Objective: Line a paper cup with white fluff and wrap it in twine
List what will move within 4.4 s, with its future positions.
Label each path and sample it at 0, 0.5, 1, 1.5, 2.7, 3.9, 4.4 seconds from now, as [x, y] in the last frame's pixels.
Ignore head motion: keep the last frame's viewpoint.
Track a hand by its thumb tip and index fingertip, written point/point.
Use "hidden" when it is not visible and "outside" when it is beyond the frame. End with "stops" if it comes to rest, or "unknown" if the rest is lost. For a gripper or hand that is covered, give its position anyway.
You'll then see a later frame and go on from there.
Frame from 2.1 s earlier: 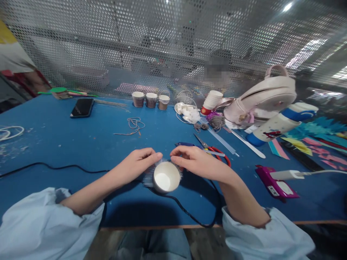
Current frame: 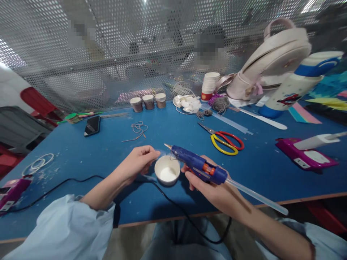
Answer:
blue hot glue gun: [198, 165] [181, 184] [175, 184] [174, 183] [173, 185] [174, 189] [179, 192]
right hand: [186, 171]/[186, 168] [191, 191]/[182, 188] [188, 189]/[183, 191] [190, 184]/[184, 190] [192, 187]/[185, 192] [191, 196]/[184, 197] [192, 198]/[186, 199]

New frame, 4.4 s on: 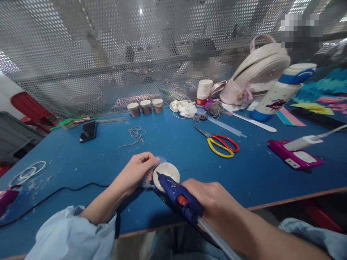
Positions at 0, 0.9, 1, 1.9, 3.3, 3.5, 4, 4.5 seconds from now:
blue hot glue gun: [179, 196] [194, 145] stops
strip of white fluff: [157, 163] [154, 170] [154, 169] [158, 165] stops
left hand: [162, 158]/[154, 166] [161, 163]/[154, 171] [161, 164]/[155, 172] [159, 167]/[156, 175] [158, 168]/[158, 172] [157, 169]/[157, 171] [158, 168]/[158, 170] [159, 166]/[157, 168]
right hand: [192, 202]/[187, 204] [193, 150]/[195, 152] [197, 154]/[200, 151] [171, 158]/[169, 159] [168, 165]/[166, 165] [169, 162]/[167, 168] [166, 162]/[168, 168] [163, 164]/[169, 167]

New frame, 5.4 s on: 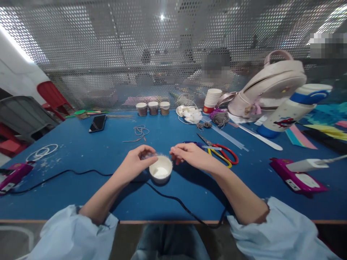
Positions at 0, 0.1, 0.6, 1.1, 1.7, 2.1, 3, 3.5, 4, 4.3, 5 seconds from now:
blue hot glue gun: [194, 144] [194, 144] [194, 144] [194, 144] [194, 144] [194, 144] [198, 151] [195, 148] [205, 147] [207, 171] [181, 181]
strip of white fluff: [153, 156] [152, 155] [145, 163] [145, 171] [149, 175] [153, 175] [148, 157] [156, 154] [163, 153] [164, 152] [159, 148]
left hand: [158, 157]/[155, 153] [155, 155]/[153, 153] [147, 158]/[150, 150] [142, 169]/[150, 165] [150, 173]/[153, 172] [150, 174]/[152, 175] [153, 161]/[153, 156] [160, 158]/[163, 160] [166, 157]/[169, 156] [167, 156]/[169, 154] [165, 151]/[165, 151]
right hand: [170, 148]/[171, 157] [170, 148]/[171, 157] [170, 148]/[171, 158] [166, 177]/[159, 174] [162, 175]/[163, 181] [163, 178]/[162, 181] [201, 157]/[203, 155] [192, 154]/[191, 152] [199, 153]/[198, 156] [193, 175]/[192, 175] [183, 184]/[178, 183]

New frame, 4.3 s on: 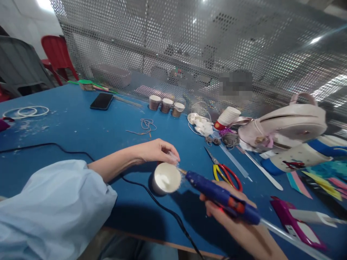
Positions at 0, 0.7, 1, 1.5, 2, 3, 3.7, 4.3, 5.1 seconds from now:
blue hot glue gun: [222, 197] [187, 198] [189, 200] [190, 204] [191, 207] [185, 203] [183, 199] stops
strip of white fluff: [173, 157] [171, 152] [168, 151] [169, 155] [163, 156] [165, 154] stops
left hand: [177, 164]/[178, 161] [178, 158]/[177, 157] [174, 151]/[174, 152] [167, 164]/[173, 156] [170, 161]/[172, 166] [176, 162]/[174, 162] [175, 161]/[172, 160] stops
right hand: [206, 197]/[203, 196] [190, 203]/[185, 200] [190, 205]/[186, 202] [194, 207]/[188, 204] [198, 209]/[192, 210] [191, 205]/[188, 205] [188, 199]/[188, 201] [185, 195]/[186, 199] [182, 196]/[185, 200]

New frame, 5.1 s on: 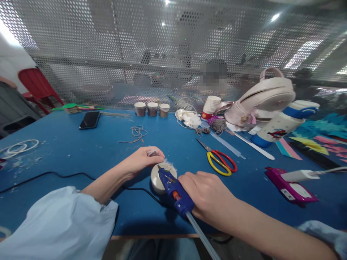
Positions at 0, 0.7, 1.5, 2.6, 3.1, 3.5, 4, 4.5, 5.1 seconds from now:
blue hot glue gun: [176, 191] [175, 191] [173, 194] [177, 195] [205, 149] [194, 151] stops
strip of white fluff: [155, 153] [155, 153] [155, 155] [154, 154] [153, 155] [149, 162] [146, 169] [148, 171] [150, 171]
left hand: [167, 159]/[164, 159] [168, 159]/[164, 159] [167, 160]/[164, 160] [166, 161]/[164, 161] [163, 159]/[162, 159] [159, 166]/[159, 168] [156, 170]/[158, 172] stops
right hand: [177, 188]/[182, 191] [185, 186]/[186, 196] [179, 188]/[182, 194] [182, 194]/[183, 197] [198, 153]/[197, 162] [193, 155]/[192, 156] [185, 168]/[184, 170] [167, 167]/[163, 167] [164, 168]/[164, 170]

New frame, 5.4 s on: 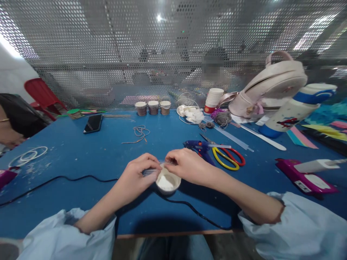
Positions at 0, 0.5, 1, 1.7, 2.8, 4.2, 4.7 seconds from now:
strip of white fluff: [153, 170] [153, 171] [153, 172] [153, 172] [152, 170] [175, 162] [170, 158]
left hand: [159, 170]/[163, 174] [159, 171]/[163, 174] [158, 171]/[162, 175] [157, 172]/[161, 176] [154, 172]/[158, 174] [177, 160]/[179, 161] [172, 154]/[173, 156]
right hand: [168, 165]/[168, 170] [165, 163]/[164, 168] [164, 166]/[163, 169] [163, 165]/[162, 170] [183, 163]/[182, 169] [168, 198]/[162, 163] [173, 174]/[167, 153]

